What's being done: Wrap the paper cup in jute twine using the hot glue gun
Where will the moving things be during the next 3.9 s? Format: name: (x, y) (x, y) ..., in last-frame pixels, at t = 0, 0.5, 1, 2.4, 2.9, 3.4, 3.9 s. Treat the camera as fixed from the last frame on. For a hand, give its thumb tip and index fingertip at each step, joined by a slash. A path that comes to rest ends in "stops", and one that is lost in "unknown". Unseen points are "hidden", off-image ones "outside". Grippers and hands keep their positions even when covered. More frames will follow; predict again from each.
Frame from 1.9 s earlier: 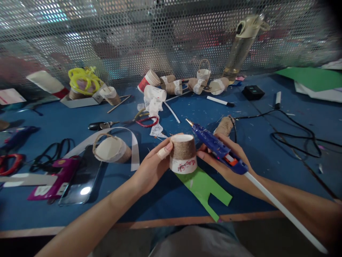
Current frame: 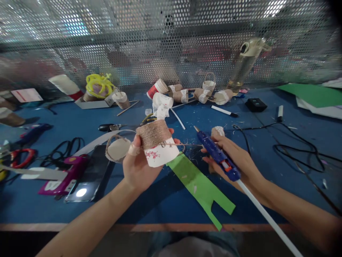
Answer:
twine-wrapped paper cup: (158, 143) (152, 144) (161, 155) (171, 150) (176, 152) (173, 149) (173, 149)
blue hot glue gun: (216, 154) (221, 136) hidden (235, 130) (222, 148) (230, 164) (228, 169)
left hand: (139, 132)/(161, 121) (131, 132)/(157, 119) (142, 142)/(171, 134) (161, 140)/(174, 136) (171, 141)/(180, 139) (163, 137)/(177, 135) (163, 138)/(173, 134)
right hand: (210, 157)/(209, 145) (219, 148)/(219, 135) unknown

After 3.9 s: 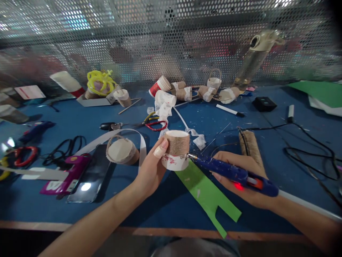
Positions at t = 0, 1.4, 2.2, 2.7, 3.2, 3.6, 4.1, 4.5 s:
twine-wrapped paper cup: (176, 151) (175, 150) (175, 150) (176, 151) (176, 150) (185, 156) stops
blue hot glue gun: (235, 173) (231, 174) (230, 176) (230, 177) (235, 169) (236, 162) (241, 164) (242, 159)
left hand: (166, 139)/(176, 135) (166, 141)/(174, 133) (166, 138)/(174, 134) (166, 139)/(175, 136) (164, 137)/(171, 134) (178, 144)/(183, 143) (185, 148)/(188, 145) (186, 149)/(185, 144)
right hand: (216, 174)/(219, 177) (218, 176)/(218, 176) (217, 177)/(217, 177) (217, 181)/(223, 180) (221, 172)/(222, 175) (209, 172)/(210, 155) (211, 165)/(214, 164) (213, 164)/(226, 166)

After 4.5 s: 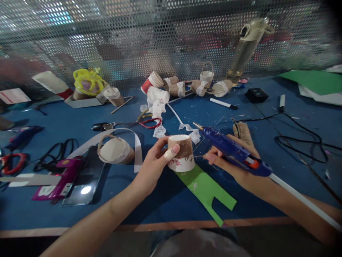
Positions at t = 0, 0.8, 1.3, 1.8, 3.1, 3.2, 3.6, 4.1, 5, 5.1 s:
twine-wrapped paper cup: (181, 153) (183, 156) (186, 157) (188, 159) (177, 152) (176, 151) (173, 149) (170, 145) (173, 146) (173, 147)
blue hot glue gun: (234, 151) (228, 146) (227, 148) (224, 152) (222, 155) (222, 157) (224, 158) (227, 160) (227, 170) (227, 171)
left hand: (179, 144)/(179, 140) (181, 146)/(182, 143) (180, 148)/(185, 144) (181, 149)/(187, 146) (171, 140)/(180, 140) (169, 138)/(178, 138) (167, 136)/(176, 137) (160, 133)/(169, 132) (165, 139)/(172, 133) (166, 140)/(172, 132)
right hand: (207, 158)/(220, 158) (203, 153)/(214, 155) (204, 154)/(214, 154) (205, 157)/(211, 156) (201, 164)/(205, 155) (201, 164)/(206, 156) (203, 165)/(207, 157) (209, 162)/(212, 161) (216, 166)/(228, 171) (216, 167)/(227, 171)

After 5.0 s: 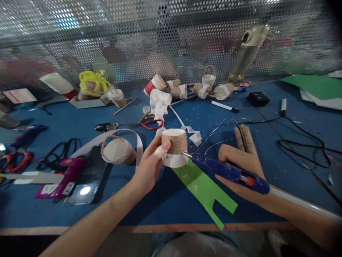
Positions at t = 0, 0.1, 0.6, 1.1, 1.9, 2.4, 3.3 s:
left hand: (167, 140)/(174, 134) (168, 141)/(174, 134) (164, 139)/(172, 132) (167, 141)/(173, 132) (164, 140)/(174, 134) (160, 137)/(167, 131) (159, 137)/(169, 132)

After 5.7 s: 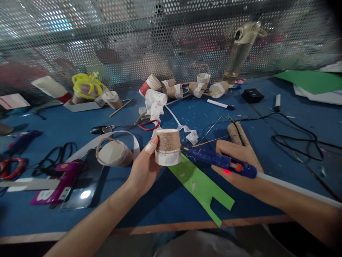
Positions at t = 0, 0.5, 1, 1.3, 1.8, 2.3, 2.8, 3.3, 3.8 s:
twine-wrapped paper cup: (168, 147) (176, 152) (176, 151) (173, 151) (172, 151) (174, 152) (177, 154) (180, 156) (184, 158)
blue hot glue gun: (220, 161) (223, 152) (233, 154) (241, 157) (238, 149) (230, 143) (228, 142) (225, 143) (223, 144)
left hand: (157, 134)/(167, 132) (169, 142)/(174, 137) (174, 145)/(173, 136) (177, 145)/(171, 136) (178, 149)/(168, 137) (178, 147)/(171, 138) (179, 148)/(174, 139) (180, 150)/(180, 140) (181, 152)/(184, 141)
right hand: (213, 159)/(226, 167) (200, 164)/(203, 147) (205, 158)/(209, 159) (206, 160)/(213, 160) (208, 154)/(215, 157) (205, 149)/(216, 154) (204, 150)/(215, 155) (202, 149)/(214, 158) (201, 152)/(215, 156)

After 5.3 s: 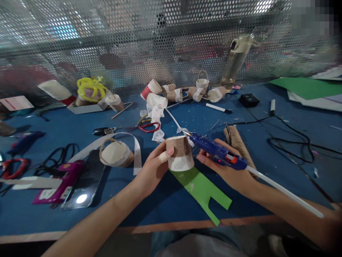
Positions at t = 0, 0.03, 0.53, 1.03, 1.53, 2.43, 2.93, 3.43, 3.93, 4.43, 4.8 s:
twine-wrapped paper cup: (180, 153) (179, 153) (158, 150) (166, 147) (162, 142) (168, 146) stops
blue hot glue gun: (216, 151) (216, 151) (225, 140) (252, 150) (246, 140) (220, 162) (220, 162) (220, 168) (218, 162) (217, 161) (218, 164)
left hand: (175, 147)/(180, 142) (174, 147)/(179, 142) (142, 140)/(164, 131) (158, 136)/(170, 134) (158, 137)/(161, 128) (163, 141)/(166, 131) (160, 141)/(167, 132) (161, 142)/(167, 132) (161, 142)/(168, 132) (160, 140)/(168, 135) (160, 139)/(169, 134)
right hand: (198, 156)/(204, 153) (198, 156)/(204, 153) (207, 142)/(213, 140) (223, 151)/(225, 155) (220, 142)/(227, 158) (210, 164)/(220, 167) (211, 164)/(222, 166) (210, 168)/(223, 170) (209, 166)/(221, 168) stops

